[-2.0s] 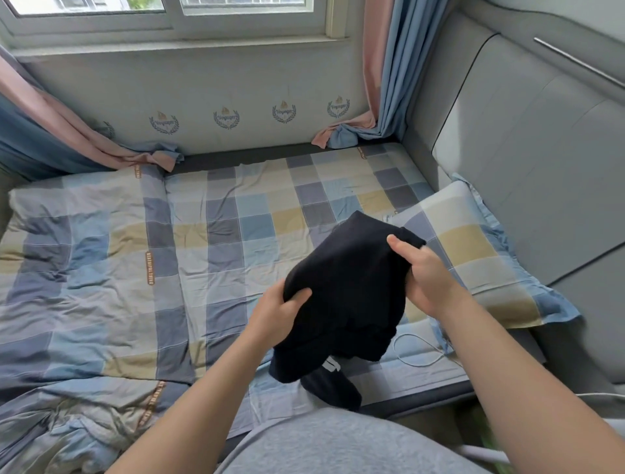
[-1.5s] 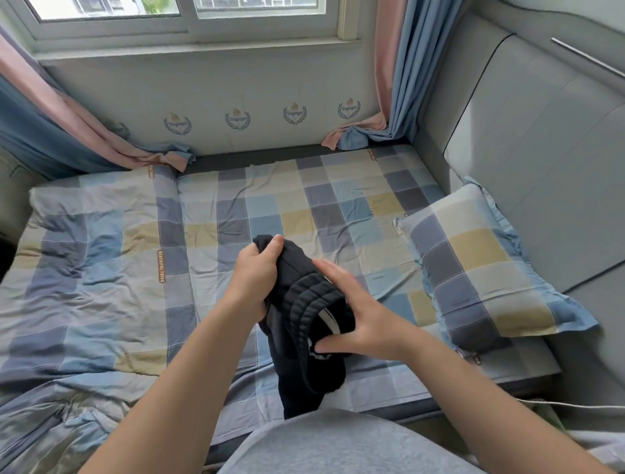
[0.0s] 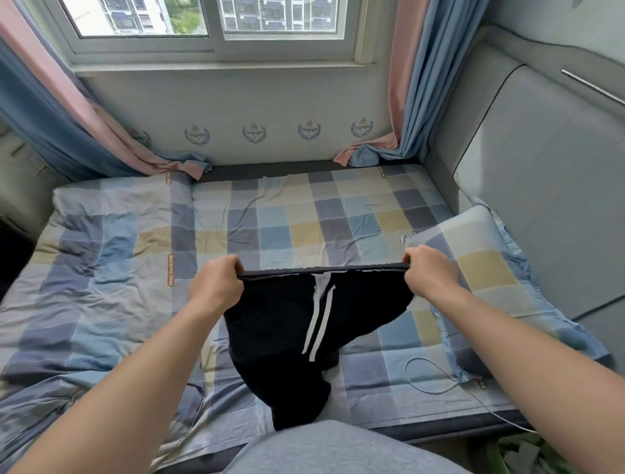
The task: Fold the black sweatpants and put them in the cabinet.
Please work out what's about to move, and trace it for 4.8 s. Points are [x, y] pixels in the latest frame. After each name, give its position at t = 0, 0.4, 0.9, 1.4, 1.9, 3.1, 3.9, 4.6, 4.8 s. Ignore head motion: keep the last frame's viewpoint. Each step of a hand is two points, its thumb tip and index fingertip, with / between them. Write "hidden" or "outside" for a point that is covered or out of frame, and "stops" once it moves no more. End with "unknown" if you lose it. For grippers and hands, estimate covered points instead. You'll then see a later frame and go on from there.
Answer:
black sweatpants: [298, 327] [300, 331] [291, 267] [306, 130] [300, 22] outside outside outside outside
left hand: [224, 281]/[240, 276] [226, 287]/[236, 278] [207, 170]/[202, 163] outside outside unknown
right hand: [418, 269]/[404, 268] [404, 276]/[392, 271] [410, 172]/[407, 160] outside outside unknown

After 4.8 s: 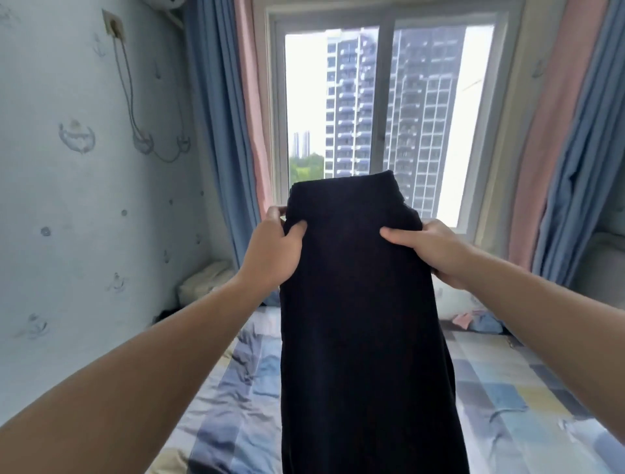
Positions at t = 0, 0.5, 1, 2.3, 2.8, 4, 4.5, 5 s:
black sweatpants: [361, 332] [302, 415] [303, 458] outside outside outside outside outside
left hand: [301, 217]/[295, 208] [272, 348]/[272, 342] [279, 392]/[271, 387] outside outside outside outside outside
right hand: [380, 234]/[378, 236] [308, 352]/[309, 349] [312, 383]/[322, 380] outside outside outside outside outside

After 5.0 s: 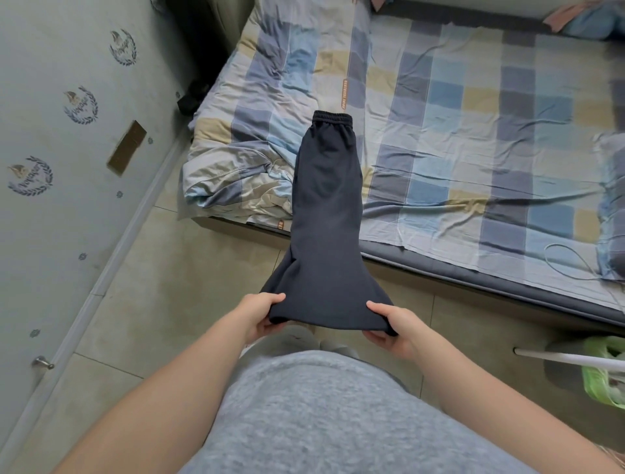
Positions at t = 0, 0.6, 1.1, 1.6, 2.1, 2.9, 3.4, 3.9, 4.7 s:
black sweatpants: [327, 230] [327, 160] [326, 148] [327, 149] [327, 149] [328, 160] [327, 179] [331, 142] [337, 155]
left hand: [286, 298]/[282, 301] [289, 173]/[292, 175] [304, 100]/[308, 97] [317, 109]/[318, 121] [311, 169]/[313, 173] [304, 203]/[292, 207] [298, 231]/[293, 238] [310, 161]/[311, 167] [336, 162]/[337, 150]
right hand: [362, 306]/[367, 309] [368, 175]/[370, 179] [366, 104]/[366, 107] [361, 122]/[361, 129] [354, 169]/[352, 176] [345, 212]/[347, 216] [346, 237]/[345, 242] [364, 170]/[363, 173] [350, 165]/[360, 154]

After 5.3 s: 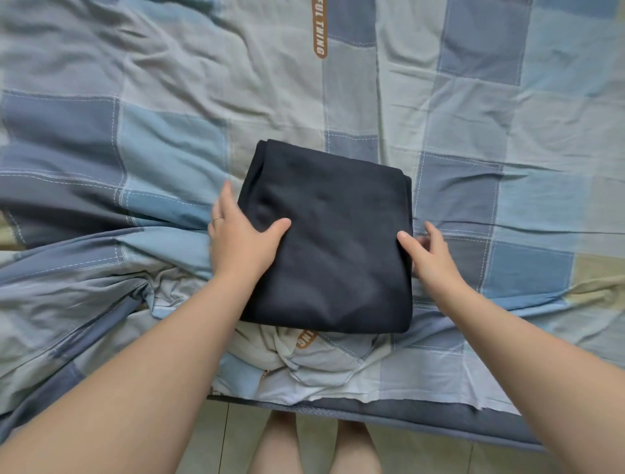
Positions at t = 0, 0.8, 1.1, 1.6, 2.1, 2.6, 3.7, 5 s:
black sweatpants: [330, 239] [329, 320] [317, 471] outside hidden hidden hidden hidden
left hand: [287, 218]/[228, 181] [289, 301]/[263, 284] [271, 409]/[252, 380] outside unknown
right hand: [399, 233]/[422, 223] [379, 306]/[377, 313] [379, 444]/[376, 445] outside unknown

